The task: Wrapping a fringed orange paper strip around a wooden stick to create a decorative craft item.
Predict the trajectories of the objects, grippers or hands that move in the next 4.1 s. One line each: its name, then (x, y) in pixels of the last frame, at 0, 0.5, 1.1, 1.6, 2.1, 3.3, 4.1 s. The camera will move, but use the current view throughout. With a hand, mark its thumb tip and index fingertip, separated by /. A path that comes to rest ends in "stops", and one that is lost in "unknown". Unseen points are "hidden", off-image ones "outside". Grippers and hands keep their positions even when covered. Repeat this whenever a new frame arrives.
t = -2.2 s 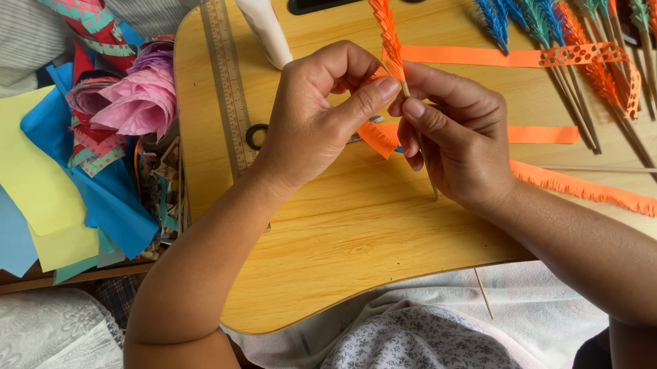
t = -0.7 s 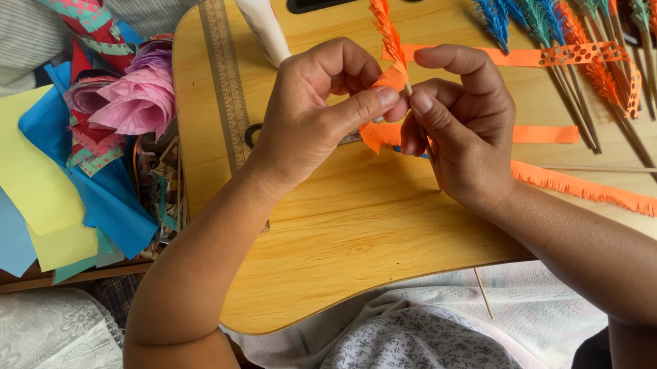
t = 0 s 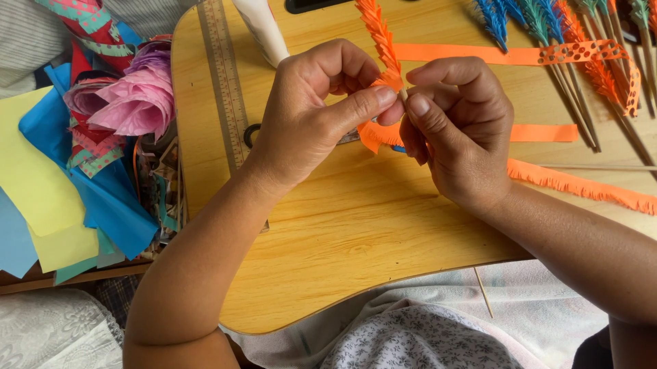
wooden stick wrapped with fringed orange paper: (397, 80) (398, 81) (419, 66) (418, 67) (411, 71) (403, 77) (427, 58)
left hand: (395, 90)/(378, 93) (395, 92)/(378, 89) (401, 106)/(391, 102) (399, 97)/(385, 101) (398, 95)/(385, 98) (400, 95)/(392, 98) (401, 97)/(390, 91)
right hand: (416, 98)/(419, 84) (401, 110)/(413, 84) (415, 93)/(431, 63) (424, 89)/(439, 51) (421, 91)/(442, 49) (408, 106)/(415, 86) (432, 76)/(436, 54)

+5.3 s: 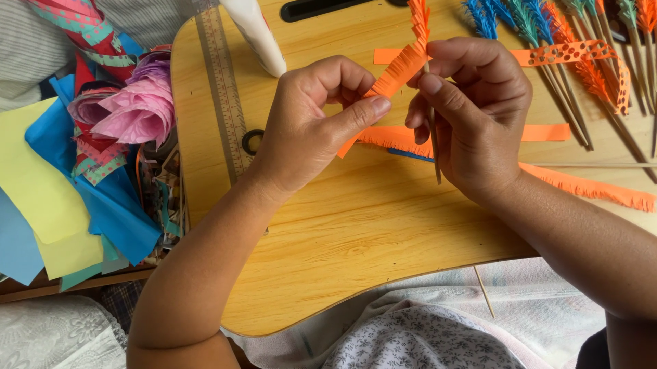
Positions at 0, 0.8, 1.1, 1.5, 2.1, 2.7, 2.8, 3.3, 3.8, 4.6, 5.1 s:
wooden stick wrapped with fringed orange paper: (424, 59) (405, 73) (398, 79) (399, 76) (398, 78) (382, 79) (382, 79) (380, 78) (423, 53) (438, 38) (437, 39)
left hand: (386, 100)/(377, 101) (384, 92)/(375, 101) (387, 93)/(377, 103) (381, 92)/(370, 101) (381, 88)/(376, 100) (380, 86)/(376, 95) (382, 85)/(376, 97) (382, 86)/(374, 96) (392, 111)/(372, 113) (380, 91)/(369, 97) (383, 95)/(372, 103)
right hand: (425, 80)/(437, 57) (412, 93)/(414, 66) (404, 99)/(410, 74) (404, 99)/(410, 73) (408, 99)/(405, 71) (397, 107)/(392, 83) (399, 108)/(390, 83) (393, 113)/(390, 81) (429, 74)/(429, 40) (442, 59)/(445, 23) (437, 57)/(448, 40)

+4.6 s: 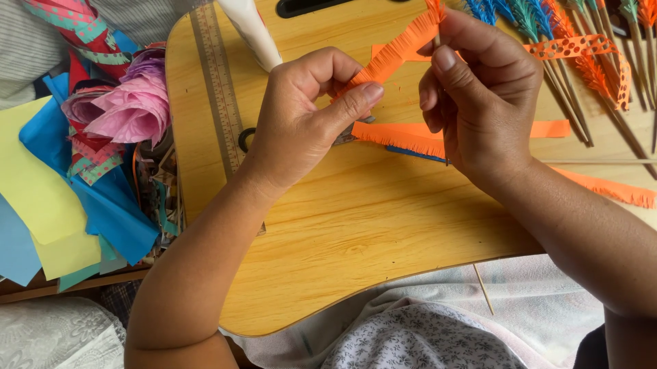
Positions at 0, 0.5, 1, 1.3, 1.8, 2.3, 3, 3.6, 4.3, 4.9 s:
wooden stick wrapped with fringed orange paper: (436, 33) (436, 34) (434, 38) (433, 39) (440, 51) (423, 47) (429, 45) (434, 50) (473, 35) (475, 44)
left hand: (378, 88)/(366, 93) (381, 92)/(369, 100) (381, 93)/(370, 100) (381, 90)/(370, 100) (379, 90)/(369, 99) (379, 88)/(368, 98) (432, 139)/(432, 140) (426, 137)/(410, 150) (426, 138)/(417, 156) (422, 136)/(401, 151)
right hand: (440, 54)/(443, 18) (435, 53)/(446, 35) (439, 51)/(451, 35) (439, 54)/(460, 47) (448, 66)/(450, 54) (434, 62)/(435, 41) (436, 64)/(441, 32) (448, 43)/(450, 21) (480, 42)/(472, 29) (481, 51)/(473, 39)

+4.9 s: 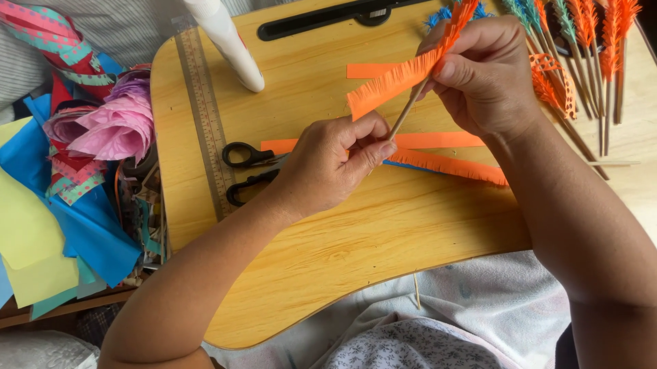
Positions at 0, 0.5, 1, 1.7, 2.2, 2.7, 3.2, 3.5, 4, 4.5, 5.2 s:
wooden stick wrapped with fringed orange paper: (433, 64) (433, 60) (429, 56) (450, 79) (445, 79) (444, 81) (427, 102) (419, 98) (421, 98) (415, 95) (422, 96)
left hand: (393, 145)/(375, 159) (392, 144)/(374, 151) (410, 144)/(397, 151) (401, 160)/(383, 175) (396, 161)/(396, 159) (387, 157)/(394, 157) (397, 152)/(405, 100) (392, 146)/(407, 98) (399, 150)/(408, 100) (390, 144)/(398, 108) (392, 145)/(407, 105)
right hand: (439, 69)/(432, 59) (430, 69)/(435, 57) (425, 58)/(426, 56) (547, 44)/(431, 84) (455, 89)/(436, 80) (452, 87)/(450, 85) (428, 114)/(426, 110) (421, 113)/(419, 114) (417, 115)/(423, 101) (424, 120)/(424, 95) (420, 111)/(427, 98)

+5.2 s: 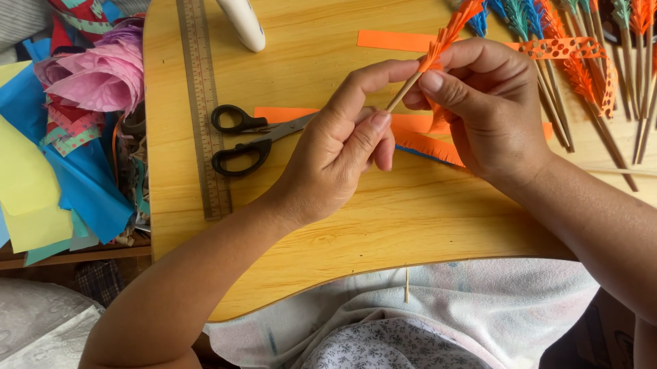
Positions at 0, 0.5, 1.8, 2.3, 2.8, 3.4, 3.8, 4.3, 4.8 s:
left hand: (386, 115)/(410, 70) (386, 114)/(408, 60) (389, 111)/(406, 65) (385, 111)/(405, 65) (385, 114)/(405, 66) (384, 114)/(405, 67) (381, 110)/(402, 96) (375, 102)/(396, 87) (376, 104)/(394, 88)
right hand: (426, 82)/(436, 66) (425, 76)/(433, 68) (420, 76)/(425, 75) (416, 78)/(423, 74) (419, 79)/(428, 74) (416, 79)/(421, 71) (427, 68)/(434, 63) (419, 76)/(432, 56) (417, 75)/(427, 67)

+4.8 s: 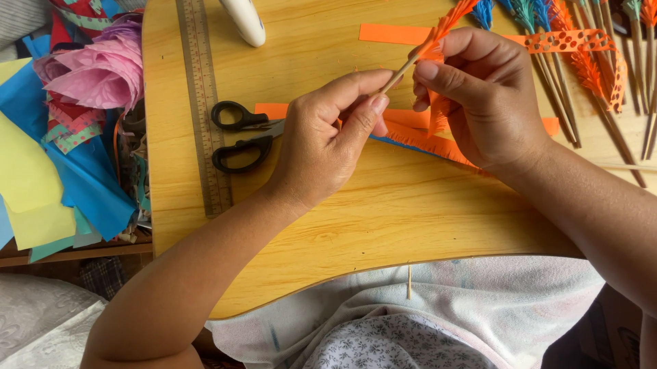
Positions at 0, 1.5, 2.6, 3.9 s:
left hand: (379, 99)/(397, 82) (385, 107)/(396, 103) (390, 112)/(399, 105) (381, 99)/(390, 110)

